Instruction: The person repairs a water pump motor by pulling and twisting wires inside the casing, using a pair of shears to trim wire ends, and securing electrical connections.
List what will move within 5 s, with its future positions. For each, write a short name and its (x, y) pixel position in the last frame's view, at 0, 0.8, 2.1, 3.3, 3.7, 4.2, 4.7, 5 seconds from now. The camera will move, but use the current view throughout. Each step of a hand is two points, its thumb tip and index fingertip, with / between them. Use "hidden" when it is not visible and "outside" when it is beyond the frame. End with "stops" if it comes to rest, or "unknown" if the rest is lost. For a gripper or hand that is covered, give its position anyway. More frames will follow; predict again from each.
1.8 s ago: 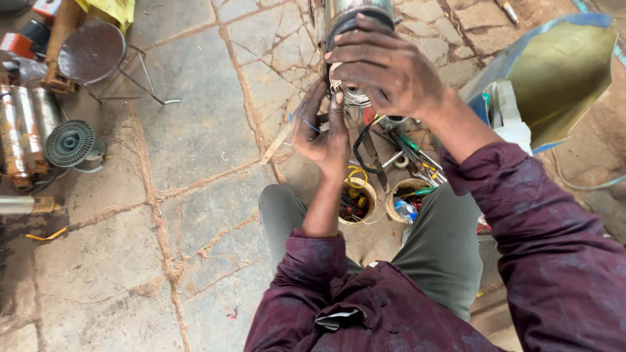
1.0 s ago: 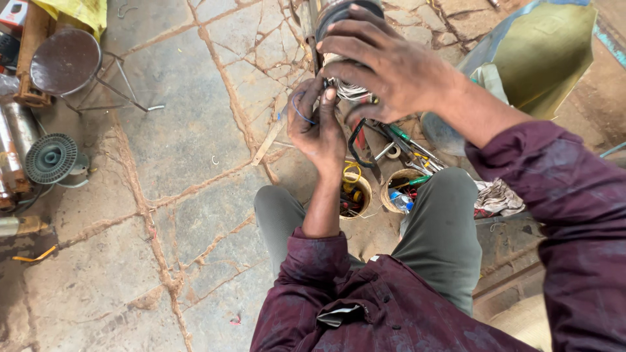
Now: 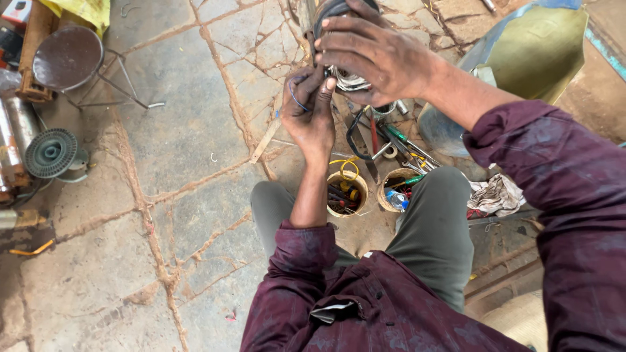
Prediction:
black cable with yellow lead: (352, 147) (349, 148) (348, 145) (343, 128) (324, 113) (312, 101) (319, 99) (310, 109)
thin blue wire: (297, 102) (298, 106) (297, 97) (337, 133) (322, 107) (306, 98) (316, 89) (294, 96)
left hand: (333, 84)/(325, 72) (335, 82)/(319, 71) (329, 78)/(313, 61) (352, 126)/(348, 114) (328, 108)/(328, 101) (334, 95)/(318, 78) (339, 85)/(326, 94) (333, 104)/(317, 93)
right hand: (352, 94)/(324, 60) (343, 91)/(321, 59) (338, 90)/(331, 38) (366, 104)/(345, 70) (361, 98)/(348, 75) (360, 94)/(349, 80) (354, 100)/(350, 79) (357, 94)/(351, 74)

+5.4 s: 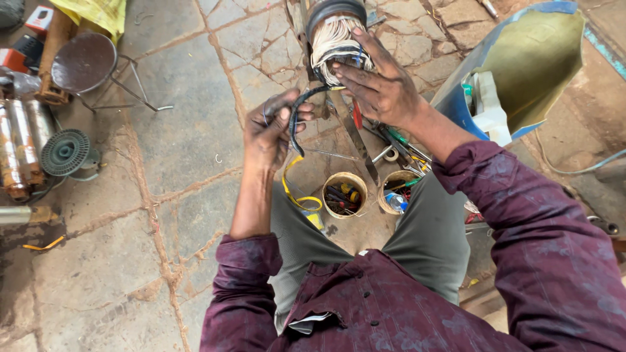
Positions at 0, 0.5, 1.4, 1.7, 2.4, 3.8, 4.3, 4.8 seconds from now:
black cable with yellow lead: (292, 135) (302, 129) (347, 98) (351, 124) (362, 100) (373, 61) (364, 62) (387, 63)
thin blue wire: (265, 115) (281, 112) (311, 37) (316, 31) (301, 62) (320, 54) (311, 46) (316, 47)
left hand: (288, 109)/(295, 92) (307, 94)/(294, 79) (340, 55)/(321, 3) (353, 72)/(323, 7) (336, 61)/(327, 26) (341, 46)/(349, 31) (328, 45)/(334, 24) (349, 43)/(358, 33)
right hand: (348, 94)/(340, 77) (347, 99)/(338, 83) (352, 87)/(343, 78) (341, 83)/(338, 55) (345, 57)/(344, 42) (359, 77)/(353, 26) (351, 77)/(341, 24) (369, 56)/(395, 13)

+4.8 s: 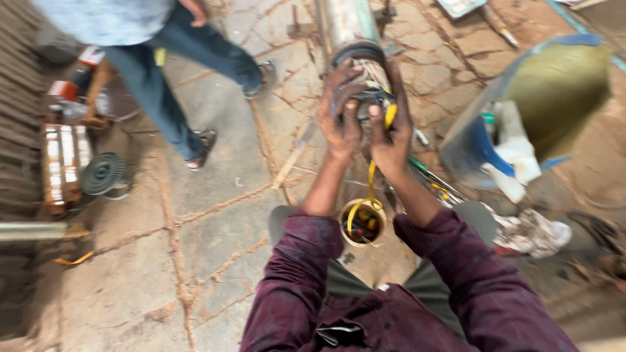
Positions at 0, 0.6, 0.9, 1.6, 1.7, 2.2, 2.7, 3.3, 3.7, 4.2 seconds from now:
black cable with yellow lead: (390, 111) (387, 111) (390, 109) (384, 107) (381, 114) (365, 140) (385, 119) (390, 117) (378, 145) (384, 111)
left hand: (355, 96)/(364, 84) (351, 96)/(361, 81) (354, 97)/(362, 82) (351, 94)/(357, 83) (349, 98)/(355, 81) (351, 109)/(355, 82) (349, 101)/(353, 89) (353, 102)/(358, 90) (354, 98)/(359, 84) (352, 94)/(358, 82)
right hand: (373, 105)/(398, 68) (375, 102)/(402, 72) (375, 99)/(396, 72) (364, 97)/(373, 78) (359, 101)/(369, 81) (358, 101)/(366, 93) (370, 130)/(360, 82) (363, 135)/(367, 78) (379, 92)/(378, 56) (371, 99)/(379, 60)

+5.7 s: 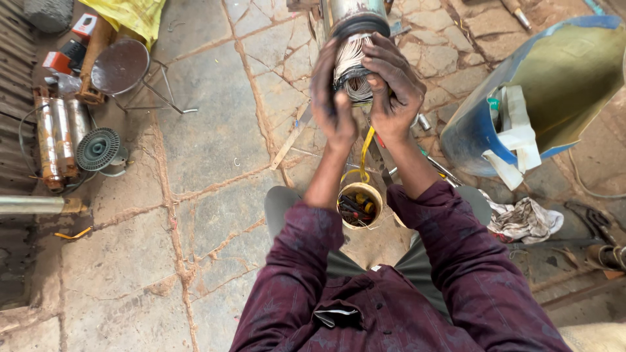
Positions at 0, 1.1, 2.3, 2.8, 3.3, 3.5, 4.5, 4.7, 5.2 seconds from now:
black cable with yellow lead: (371, 132) (366, 130) (363, 130) (362, 131) (367, 128) (377, 112) (396, 146) stops
thin blue wire: hidden (314, 118) (314, 106) (299, 107) (286, 144) (298, 157) (377, 217) (410, 219) (456, 48)
left hand: (341, 92)/(333, 60) (338, 95)/(329, 80) (339, 91)/(332, 75) (339, 90)/(326, 79) (308, 115)/(309, 109) (325, 137)/(328, 135) (367, 223)/(368, 226) (411, 224)/(400, 228) (407, 162)/(403, 148)
right hand: (367, 76)/(364, 61) (363, 72)/(359, 61) (364, 71)/(360, 59) (359, 69)/(357, 60) (354, 68)/(351, 49) (359, 80)/(361, 48) (424, 228)/(423, 221) (413, 235)/(408, 223) (457, 27)/(455, 18)

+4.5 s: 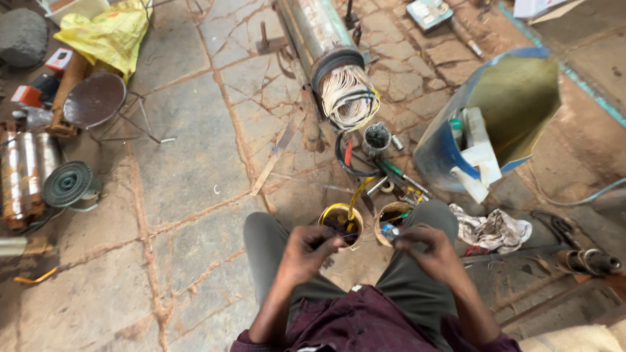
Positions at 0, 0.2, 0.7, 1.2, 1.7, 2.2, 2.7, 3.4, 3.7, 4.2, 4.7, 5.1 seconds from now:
black cable with yellow lead: (352, 171) (352, 171) (352, 171) (349, 172) (349, 143) (371, 108) (375, 111) (370, 107) (365, 109) (355, 115) stops
thin blue wire: (350, 236) (380, 235) (404, 81) hidden hidden hidden hidden hidden hidden hidden hidden hidden
left hand: (341, 242)/(341, 245) (381, 240)/(372, 245) (372, 182)/(368, 169) (321, 167)/(334, 153) (308, 127)/(301, 113) (328, 113)/(324, 98) (331, 122)/(321, 108) (328, 114)/(320, 106) (325, 119)/(317, 110) (329, 126)/(313, 111) (328, 128)/(316, 117) (342, 133)/(329, 85)
right hand: (395, 243)/(394, 237) (384, 251)/(379, 239) (403, 64)/(400, 57) (401, 137)/(399, 146) (350, 152)/(357, 140) (368, 107)/(373, 90) (374, 114)/(377, 100) (366, 98)/(369, 88) (355, 102)/(367, 103) (354, 103)/(366, 106) (356, 106)/(368, 104) (348, 103)/(360, 103)

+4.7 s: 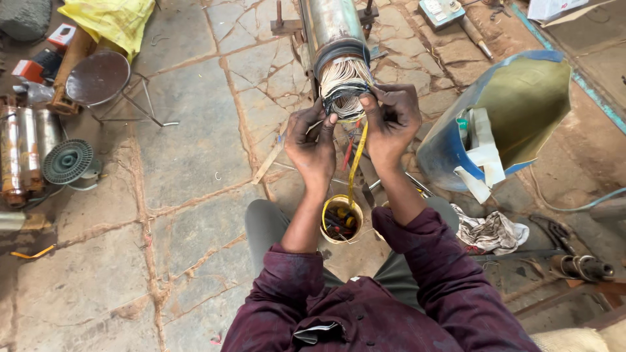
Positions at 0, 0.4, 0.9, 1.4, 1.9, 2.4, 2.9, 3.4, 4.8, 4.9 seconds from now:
black cable with yellow lead: (366, 103) (363, 105) (368, 102) (373, 109) (349, 152) (362, 141) (351, 142) (346, 148) (367, 147) (367, 147)
thin blue wire: hidden hidden (367, 88) (382, 65) (365, 57) (371, 58) (360, 56) (346, 69) (398, 115) (399, 116)
left hand: (334, 117)/(323, 105) (349, 124)/(339, 72) (353, 123)/(356, 74) (360, 130)/(357, 71) (341, 119)/(291, 99) (352, 118)/(345, 91) (353, 110)/(335, 83) (353, 117)/(335, 86) (370, 173)/(361, 171) (372, 172)/(363, 172)
right hand: (365, 95)/(378, 95) (357, 93)/(370, 93) (376, 97)/(379, 88) (409, 59)/(405, 56) (402, 55)/(377, 46) (406, 44)/(387, 38) (377, 39)/(371, 35) (350, 63)/(351, 58) (376, 166)/(376, 157) (380, 163)/(378, 156)

